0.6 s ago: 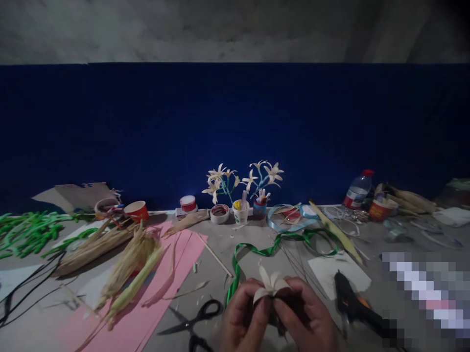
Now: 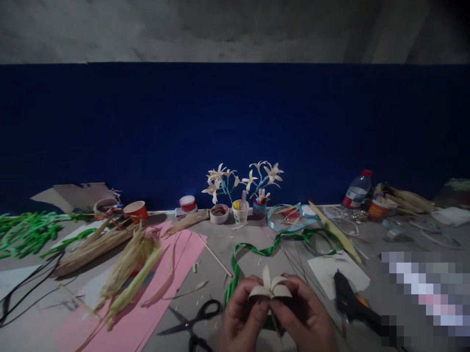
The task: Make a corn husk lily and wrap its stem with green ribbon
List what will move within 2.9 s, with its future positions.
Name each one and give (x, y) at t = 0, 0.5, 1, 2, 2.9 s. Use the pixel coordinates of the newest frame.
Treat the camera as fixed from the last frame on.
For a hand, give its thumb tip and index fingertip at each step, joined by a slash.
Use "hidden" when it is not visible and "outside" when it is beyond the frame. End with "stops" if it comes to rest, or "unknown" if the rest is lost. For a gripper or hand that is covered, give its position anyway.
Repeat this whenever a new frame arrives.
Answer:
corn husk lily: (269, 289) (269, 287) (269, 288) (265, 289) (259, 292)
left hand: (266, 300)/(265, 298) (266, 298)/(263, 295) (266, 299)/(264, 298) (263, 297)/(259, 288) (262, 299)/(257, 281)
right hand: (276, 295)/(277, 299) (275, 293)/(274, 293) (273, 295)/(276, 298) (274, 300)/(274, 306) (275, 306)/(269, 309)

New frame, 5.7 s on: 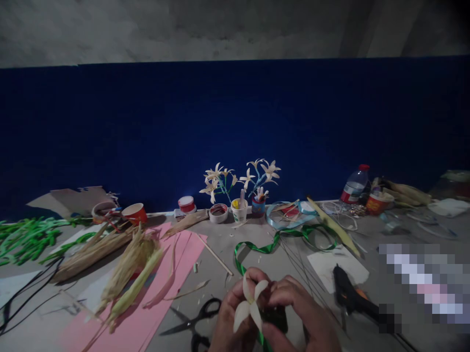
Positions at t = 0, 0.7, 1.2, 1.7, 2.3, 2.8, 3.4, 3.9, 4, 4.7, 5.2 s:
corn husk lily: (251, 301) (252, 295) (253, 298) (251, 299) (250, 298) (252, 292) (252, 285) (249, 285) (249, 285) (248, 281) (249, 280)
left hand: (260, 306)/(264, 294) (251, 305)/(262, 285) (256, 312)/(262, 292) (257, 308)/(259, 296) (252, 312)/(256, 301) (254, 301)/(260, 284) (253, 292)/(260, 280) (250, 293)/(257, 280) (253, 293)/(257, 279) (250, 289)/(257, 275) (252, 290)/(255, 273)
right hand: (269, 325)/(270, 318) (272, 308)/(268, 314) (266, 306)/(268, 314) (264, 305)/(264, 311) (263, 305)/(266, 315) (268, 301)/(264, 306) (267, 295)/(264, 299) (263, 296)/(262, 300) (262, 294)/(262, 299) (257, 290)/(260, 300) (260, 290)/(263, 301)

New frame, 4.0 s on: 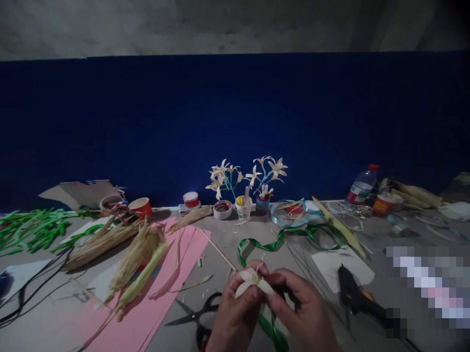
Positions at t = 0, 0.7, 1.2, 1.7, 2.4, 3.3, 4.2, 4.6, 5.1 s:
left hand: (260, 289)/(263, 276) (257, 285)/(263, 271) (259, 286)/(261, 270) (261, 287)/(264, 272) (261, 285)/(264, 271) (260, 289)/(264, 270) (265, 299)/(268, 278) (265, 295)/(270, 277) (264, 302)/(265, 283)
right hand: (268, 290)/(267, 295) (264, 287)/(266, 297) (267, 287)/(268, 297) (266, 289)/(268, 300) (267, 290)/(268, 298) (268, 292)/(268, 302) (270, 293)/(271, 306) stops

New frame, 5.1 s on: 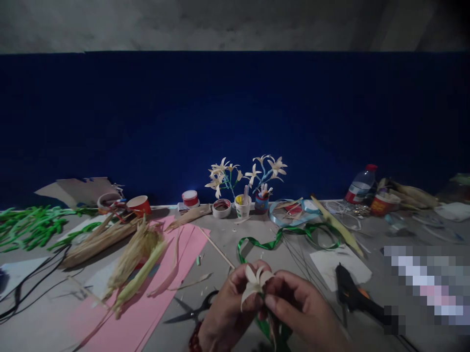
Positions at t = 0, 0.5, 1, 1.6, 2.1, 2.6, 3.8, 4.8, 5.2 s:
corn husk lily: (258, 285) (261, 281) (261, 281) (261, 283) (267, 288) (270, 286) (272, 286) (266, 277) (262, 277)
left hand: (263, 300)/(265, 281) (265, 294)/(264, 282) (268, 291)/(266, 284) (266, 291)/(265, 274) (268, 292)/(266, 291) (266, 292)/(265, 295) (271, 291)/(266, 291) (268, 284)/(265, 280) (262, 283)/(258, 283)

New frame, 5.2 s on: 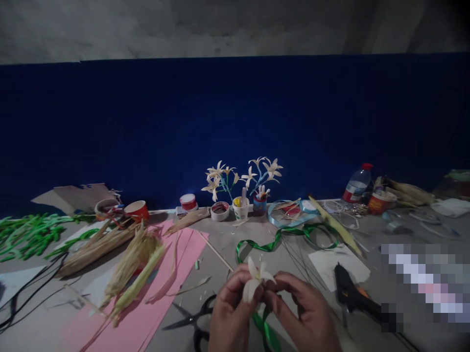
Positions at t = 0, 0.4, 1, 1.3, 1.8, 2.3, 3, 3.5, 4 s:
left hand: (259, 285)/(255, 285) (261, 290)/(265, 288) (256, 285)/(251, 278) (258, 288)/(255, 282) (255, 290)/(251, 277) (260, 285)/(260, 282) (261, 291)/(255, 275) (258, 288)/(262, 276) (259, 289)/(254, 283)
right hand: (270, 293)/(269, 298) (269, 297)/(274, 308) (270, 293)/(264, 298) (263, 292)/(268, 303) (261, 293)/(264, 300) (264, 290)/(269, 302) (265, 290)/(265, 299) stops

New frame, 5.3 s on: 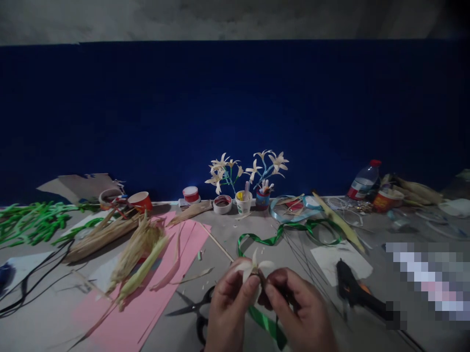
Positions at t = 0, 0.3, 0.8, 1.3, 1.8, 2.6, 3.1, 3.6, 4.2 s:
corn husk lily: (255, 270) (256, 269) (256, 270) (255, 270) (260, 268) (259, 269) (253, 254) (254, 249) (252, 257)
left hand: (257, 278)/(255, 271) (264, 282)/(259, 278) (266, 283)/(264, 285) (263, 281)/(257, 276) (269, 283)/(273, 278) (266, 281)/(268, 281) (259, 263)/(257, 263) (259, 259)/(258, 258) (264, 269)/(263, 269)
right hand: (268, 283)/(267, 295) (269, 284)/(269, 296) (267, 286)/(272, 298) (265, 285)/(267, 295) (270, 287)/(267, 297) (266, 288)/(262, 293) (260, 268)/(263, 277) (260, 264)/(262, 268) (261, 274)/(265, 281)

